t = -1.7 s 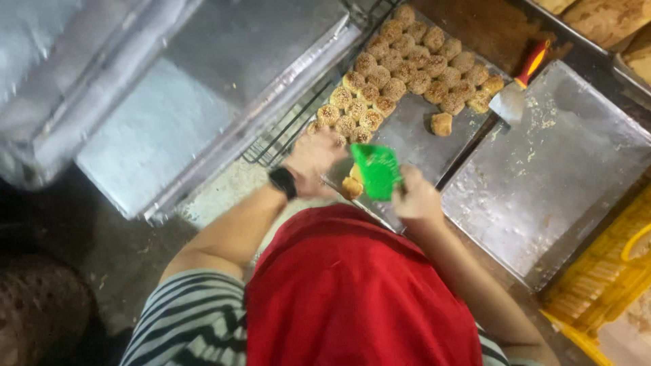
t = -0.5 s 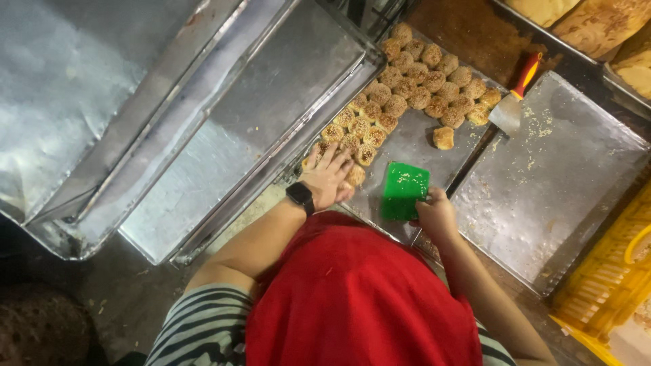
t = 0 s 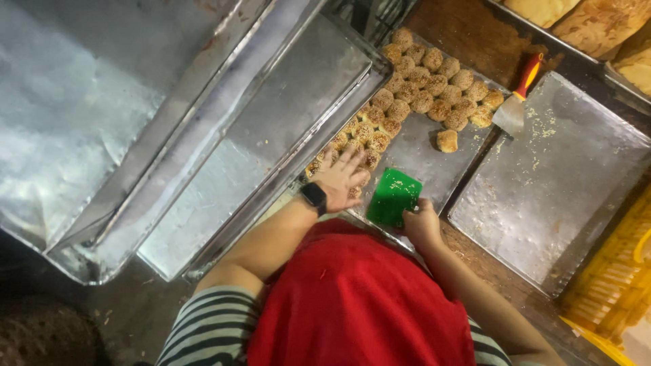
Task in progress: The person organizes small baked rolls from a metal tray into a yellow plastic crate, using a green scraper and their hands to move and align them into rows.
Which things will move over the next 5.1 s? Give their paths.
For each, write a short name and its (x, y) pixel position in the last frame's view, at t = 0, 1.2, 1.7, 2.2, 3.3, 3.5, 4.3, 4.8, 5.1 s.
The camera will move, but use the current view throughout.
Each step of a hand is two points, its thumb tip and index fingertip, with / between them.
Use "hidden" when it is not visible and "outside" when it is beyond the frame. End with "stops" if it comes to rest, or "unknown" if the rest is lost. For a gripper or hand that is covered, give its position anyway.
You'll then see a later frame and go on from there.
green plastic scraper: (394, 198) (374, 180) (382, 185) (409, 195) outside outside outside outside outside
bunch of six sesame rolls: (354, 166) (360, 173) (368, 179) (416, 184) outside outside outside stops
left hand: (363, 204)/(369, 170) (346, 212)/(356, 150) (372, 206)/(369, 150) (385, 164)/(389, 137) (461, 229)/(455, 183) (454, 239)/(446, 191) (498, 250)/(487, 199) (554, 265)/(537, 211) (578, 276)/(538, 218)
right hand: (403, 212)/(409, 200) (366, 190)/(368, 176) (380, 197)/(377, 180) (428, 206)/(421, 185) outside outside outside outside outside

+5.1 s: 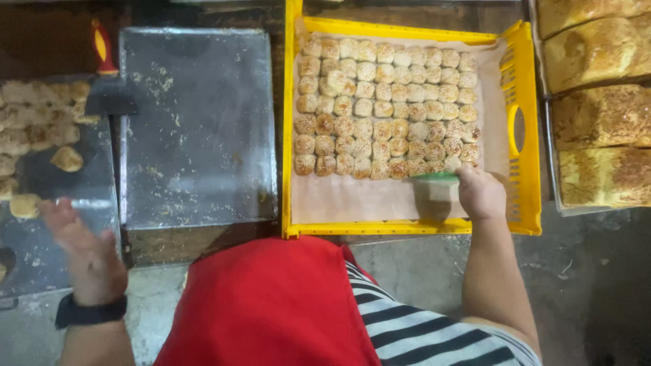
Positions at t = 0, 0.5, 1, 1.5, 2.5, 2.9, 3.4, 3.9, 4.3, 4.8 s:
green plastic scraper: (435, 178) (381, 170) (344, 124) (146, 156) (16, 182) (32, 207) (2, 173) (39, 242) outside (14, 243)
single sesame roll: (24, 206) (24, 206) (24, 206) (24, 206) outside (8, 211) stops
left hand: (109, 227)/(46, 204) (91, 239)/(19, 214) outside (9, 235)/outside outside outside outside outside outside outside
right hand: (463, 177)/(457, 177) (406, 172)/(406, 169) (367, 130)/(371, 120) (157, 153)/(158, 141) (25, 176)/(22, 161) (36, 195)/(40, 185) (17, 168)/(14, 156) (52, 236)/(54, 221) outside (26, 247)/(30, 237)

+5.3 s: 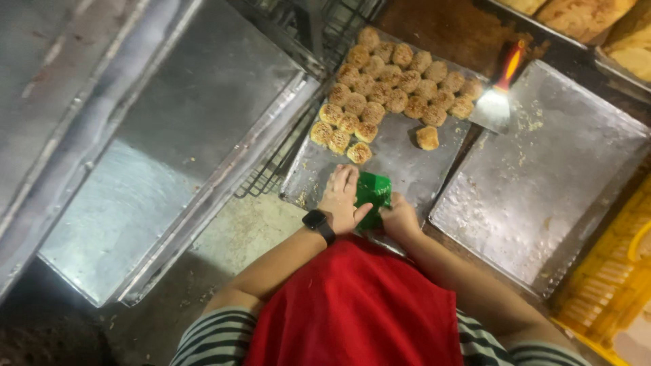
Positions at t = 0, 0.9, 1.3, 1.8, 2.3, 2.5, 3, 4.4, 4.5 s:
green plastic scraper: (370, 197) (542, 256) outside outside outside outside (639, 336) (532, 254) (462, 232)
bunch of three sesame rolls: (348, 195) (533, 264) (643, 365) (589, 333) (568, 320) (586, 327) (574, 307) hidden hidden
left hand: (369, 204)/(352, 167) (582, 321)/(600, 249) outside (627, 338)/(612, 321) (599, 336)/(595, 326) (614, 333)/(608, 324) (605, 313)/(594, 305) (389, 150)/(380, 120) (362, 143)/(353, 116)
right hand: (383, 205)/(386, 197) (563, 294)/(552, 263) outside outside outside outside outside/(650, 341) (547, 279)/(542, 264) (479, 246)/(476, 233)

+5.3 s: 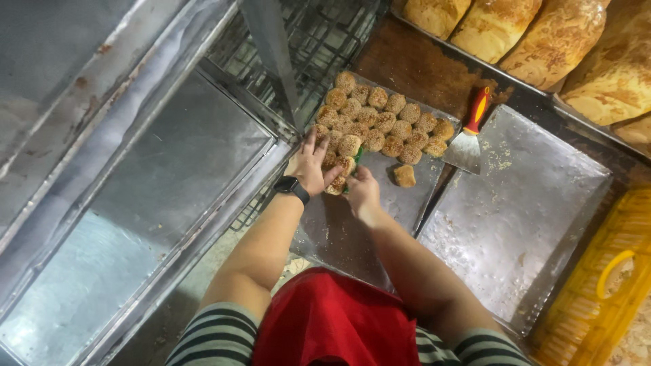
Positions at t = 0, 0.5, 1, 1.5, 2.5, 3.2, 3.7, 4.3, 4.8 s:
green plastic scraper: (354, 166) (363, 165) (366, 164) (410, 197) outside outside outside outside (529, 301)
bunch of six sesame rolls: (339, 162) (343, 162) (345, 161) (398, 191) outside outside outside stops
left hand: (338, 169)/(326, 132) (313, 176)/(324, 143) (321, 167)/(329, 138) (365, 205)/(368, 140) outside outside outside (471, 245)/(479, 214) (487, 176)/(484, 152)
right hand: (349, 175)/(349, 163) (364, 177)/(355, 168) (365, 174)/(361, 164) (423, 208)/(410, 193) outside outside outside outside (552, 320)/(544, 306)

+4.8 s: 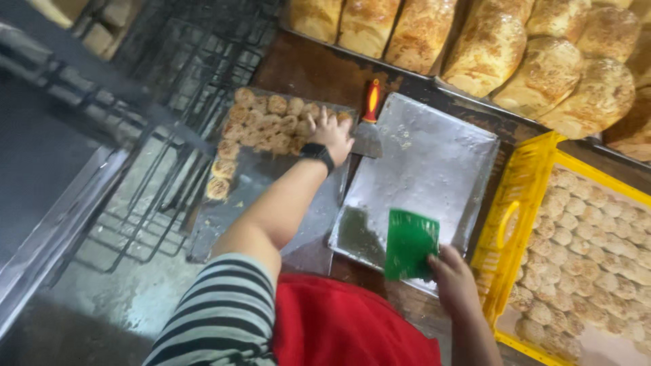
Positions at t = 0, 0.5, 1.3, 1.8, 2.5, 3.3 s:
green plastic scraper: (412, 245) (457, 282) (414, 229) (397, 158) (374, 130) (362, 130)
metal spatula with red and yellow handle: (368, 120) (381, 109) (429, 202) stops
bunch of sesame rolls: (328, 126) (328, 126) (328, 126) (328, 126) (340, 124) (344, 121)
single squarish golden roll: (302, 167) (302, 167) (335, 172) (345, 154) (347, 147) (351, 143)
left hand: (352, 142)/(346, 122) (386, 103)/(374, 86) (339, 175)/(333, 163) (341, 165)/(342, 135) (347, 153)/(342, 113) (353, 143)/(338, 101)
right hand: (431, 256)/(427, 247) (479, 299)/(472, 284) (433, 236)/(427, 226) (409, 167)/(408, 161) (382, 137)/(383, 131) (363, 140)/(360, 129)

